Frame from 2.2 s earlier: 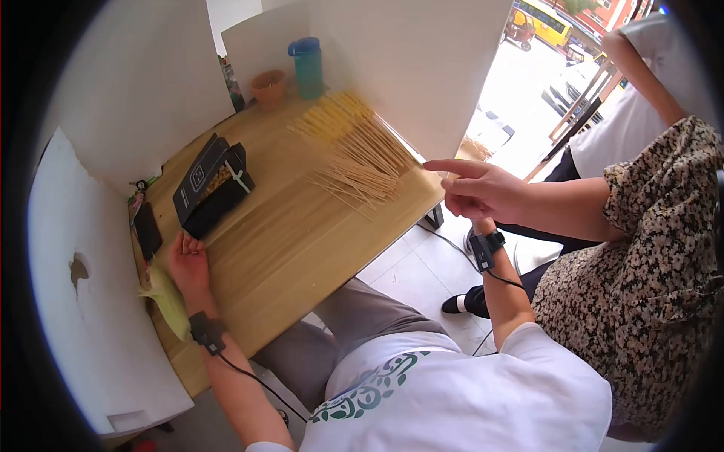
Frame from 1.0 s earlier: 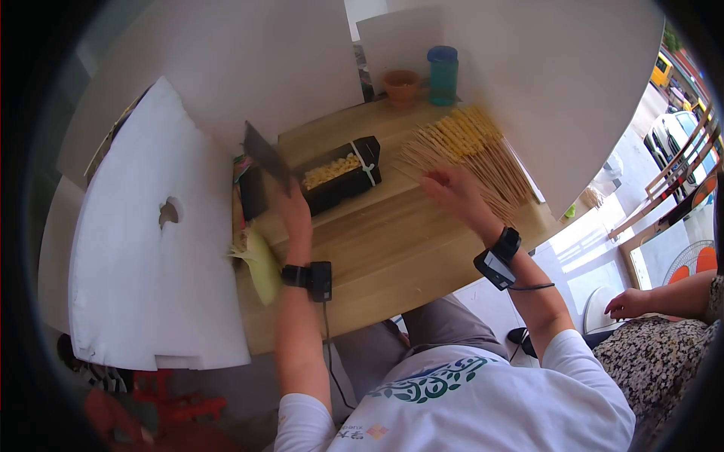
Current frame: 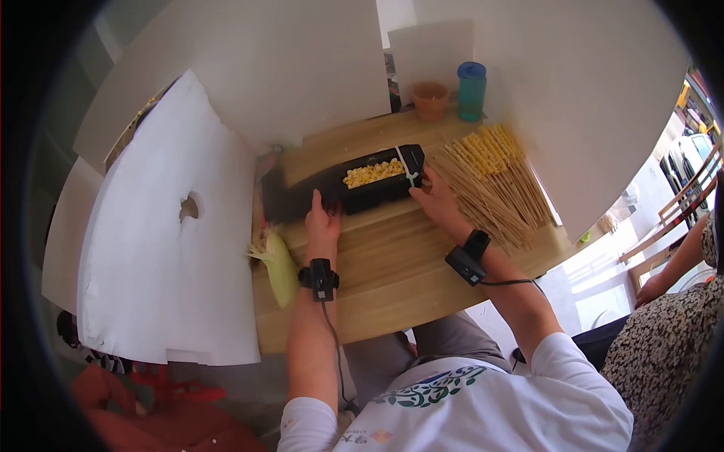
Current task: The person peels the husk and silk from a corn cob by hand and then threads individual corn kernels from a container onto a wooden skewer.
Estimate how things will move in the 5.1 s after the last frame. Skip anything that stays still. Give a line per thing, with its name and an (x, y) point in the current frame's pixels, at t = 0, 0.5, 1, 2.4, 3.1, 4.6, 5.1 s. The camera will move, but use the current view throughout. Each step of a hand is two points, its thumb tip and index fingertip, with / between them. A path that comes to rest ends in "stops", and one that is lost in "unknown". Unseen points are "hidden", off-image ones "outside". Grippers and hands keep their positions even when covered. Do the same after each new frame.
wooden skewer: hidden hidden (464, 209) (425, 258) (443, 255) (447, 238) (423, 247)
left hand: (312, 191)/(322, 195) (311, 185)/(318, 180) (355, 197)/(361, 192) (377, 214)/(386, 212) (364, 211)/(373, 205) (360, 180)/(355, 172) (356, 189)/(361, 183)
right hand: (413, 190)/(418, 169) (418, 193)/(420, 168) (481, 230)/(477, 219) (479, 303)/(472, 306) (408, 235)/(395, 227) (428, 220)/(412, 212) (418, 231)/(407, 228)

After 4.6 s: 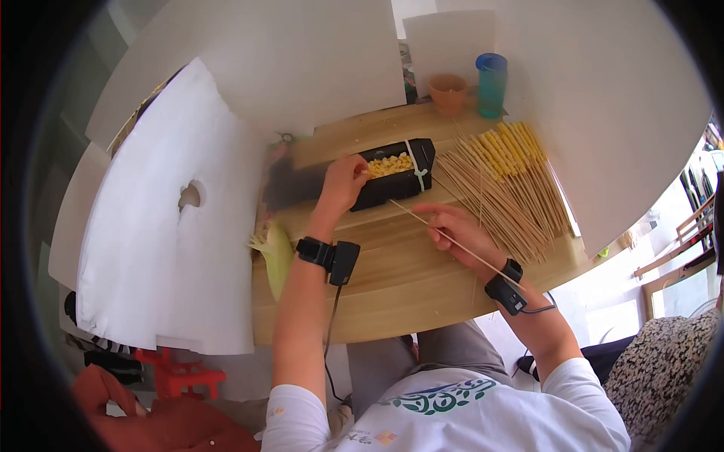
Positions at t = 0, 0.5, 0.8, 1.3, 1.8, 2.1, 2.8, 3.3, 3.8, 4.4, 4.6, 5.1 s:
wooden skewer: (455, 242) (427, 250) (427, 265) (419, 259) (422, 259) (420, 258) (426, 255) (426, 251) (428, 246) (424, 242) (426, 241) (431, 238)
yellow corn kernel: hidden hidden hidden (375, 201) (376, 200) (375, 200) (376, 196) (377, 199) (406, 215) (402, 210) (408, 215) (416, 214)
yellow corn kernel: hidden hidden hidden (380, 201) (384, 236) (384, 236) (384, 236) (384, 236) hidden hidden hidden hidden
left hand: (366, 174)/(362, 165) (360, 183)/(365, 177) (380, 207)/(385, 199) (375, 205)/(375, 195) (376, 204)/(375, 195) (375, 203)/(375, 195) (368, 196)/(374, 190) (367, 197)/(376, 197) (398, 213)/(405, 212) (394, 210)/(400, 208) (400, 215)/(406, 211) (409, 219)/(414, 214)
right hand: (435, 221)/(418, 211) (423, 233)/(412, 228) (410, 242)/(409, 245) (406, 246)/(406, 248) (406, 243)/(407, 246) (407, 244)/(408, 247) (409, 238)/(407, 241) (410, 238)/(411, 244) (414, 229)/(411, 234) (416, 227)/(413, 230) (417, 226)/(413, 230) (421, 221)/(416, 225)

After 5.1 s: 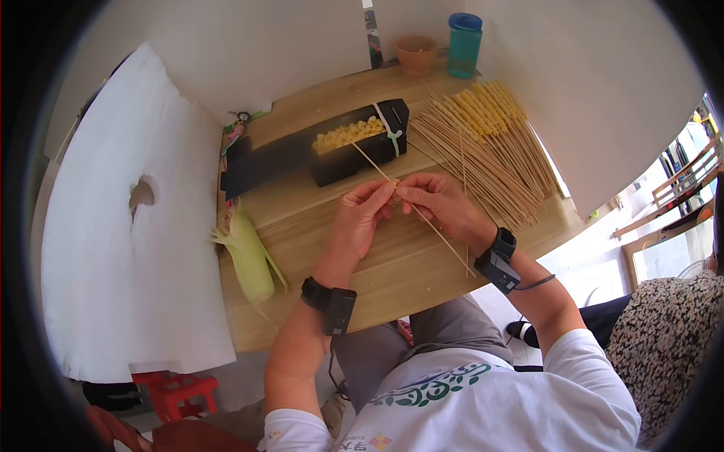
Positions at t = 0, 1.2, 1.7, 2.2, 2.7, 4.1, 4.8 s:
wooden skewer: (415, 208) (432, 200) (428, 204) (408, 215) (401, 218) stops
yellow corn kernel: (395, 182) (409, 170) (404, 179) (391, 203) stops
yellow corn kernel: hidden hidden hidden (314, 165) (322, 161) (330, 165) (324, 163)
left hand: (388, 188)/(393, 182) (371, 215)/(366, 210) (365, 206)/(359, 207) (305, 165)/(311, 159) (322, 167)/(321, 157) (328, 172)/(329, 161) (314, 168)/(323, 162)
right hand: (402, 189)/(396, 195) (419, 174)/(415, 179) (415, 181)/(409, 186) (400, 205)/(399, 212) (394, 214)/(393, 218) stops

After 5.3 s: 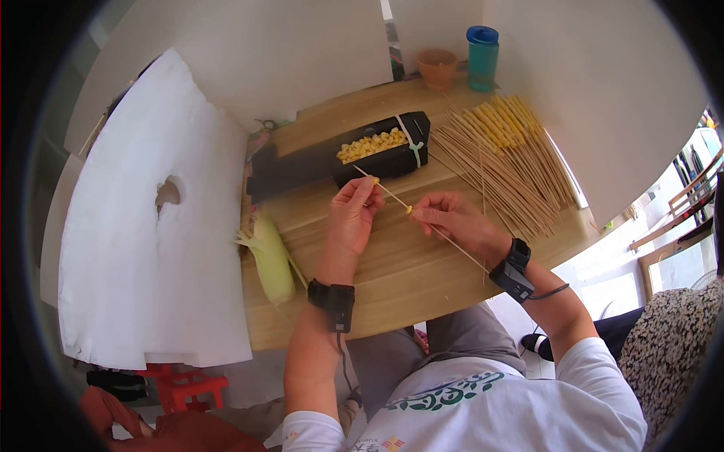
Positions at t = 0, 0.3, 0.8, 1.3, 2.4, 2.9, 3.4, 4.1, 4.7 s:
wooden skewer: (423, 219) (424, 217) (428, 215) (427, 218) (414, 204) (404, 199) (408, 195) (410, 190) (412, 185)
yellow corn kernel: (408, 210) (411, 208) (414, 202) (411, 201) (413, 202) (402, 195) (415, 203) (417, 200) (417, 194)
yellow corn kernel: (376, 181) (378, 181) (411, 199) (409, 198) (410, 200) (399, 193) (413, 201) (415, 196) (415, 190)
left hand: (364, 180)/(369, 179) (368, 183)/(374, 181) (403, 197)/(406, 196) (401, 196)/(404, 195) (402, 195)/(403, 194) (390, 191)/(393, 191) (359, 177)/(366, 175) (352, 151)/(348, 146) (356, 156)/(351, 152)
right hand: (417, 213)/(417, 220) (418, 209)/(417, 218) (423, 204)/(419, 212) (420, 203)/(414, 210) (420, 206)/(416, 214) (417, 213)/(412, 222) (421, 209)/(420, 219) (425, 204)/(421, 213) (427, 197)/(419, 208)

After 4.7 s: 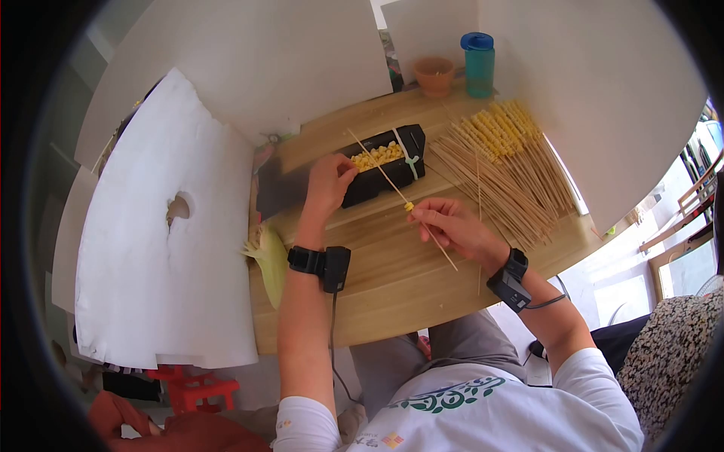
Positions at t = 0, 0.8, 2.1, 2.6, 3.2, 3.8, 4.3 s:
wooden skewer: (404, 200) (395, 211) (379, 235) (382, 235) stops
yellow corn kernel: (409, 208) (401, 217) (397, 244) stops
yellow corn kernel: (407, 205) (399, 215) (393, 242) (395, 242) stops
yellow corn kernel: hidden (333, 196) (306, 193) (307, 193) (310, 194) stops
left hand: (354, 170)/(349, 167) (329, 198)/(331, 196) (298, 194)/(304, 193) (301, 195)/(306, 193) (302, 196)/(307, 191) (303, 197)/(309, 190) (307, 197)/(313, 189)
right hand: (418, 211)/(412, 222) (412, 224)/(403, 229) (404, 249)/(401, 255) (405, 249)/(403, 254) stops

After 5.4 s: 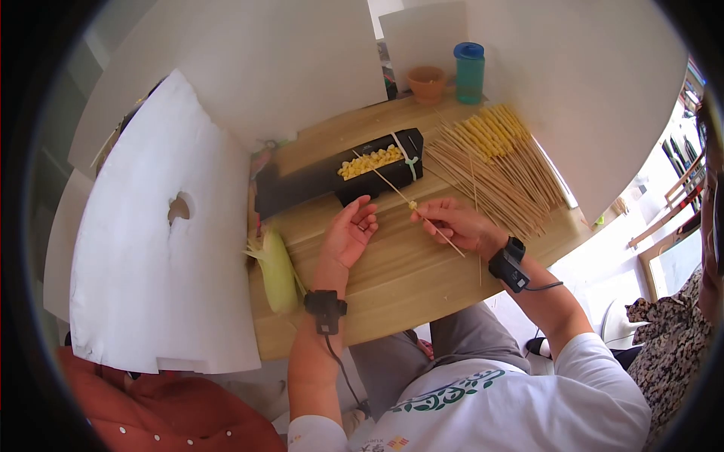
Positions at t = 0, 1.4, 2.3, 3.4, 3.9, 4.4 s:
wooden skewer: (409, 203) (397, 219) stops
yellow corn kernel: (414, 207) (406, 226) stops
yellow corn kernel: (412, 205) (404, 224) stops
yellow corn kernel: (409, 202) (401, 223) stops
yellow corn kernel: hidden (344, 186) (342, 194) (384, 211) (396, 221) (396, 220)
left hand: (353, 202)/(365, 198) (325, 195)/(337, 189) (331, 196)/(342, 195) (377, 209)/(380, 211) (392, 217)/(394, 218) (389, 216)/(394, 215)
right hand: (424, 209)/(415, 220) (418, 230)/(413, 233) stops

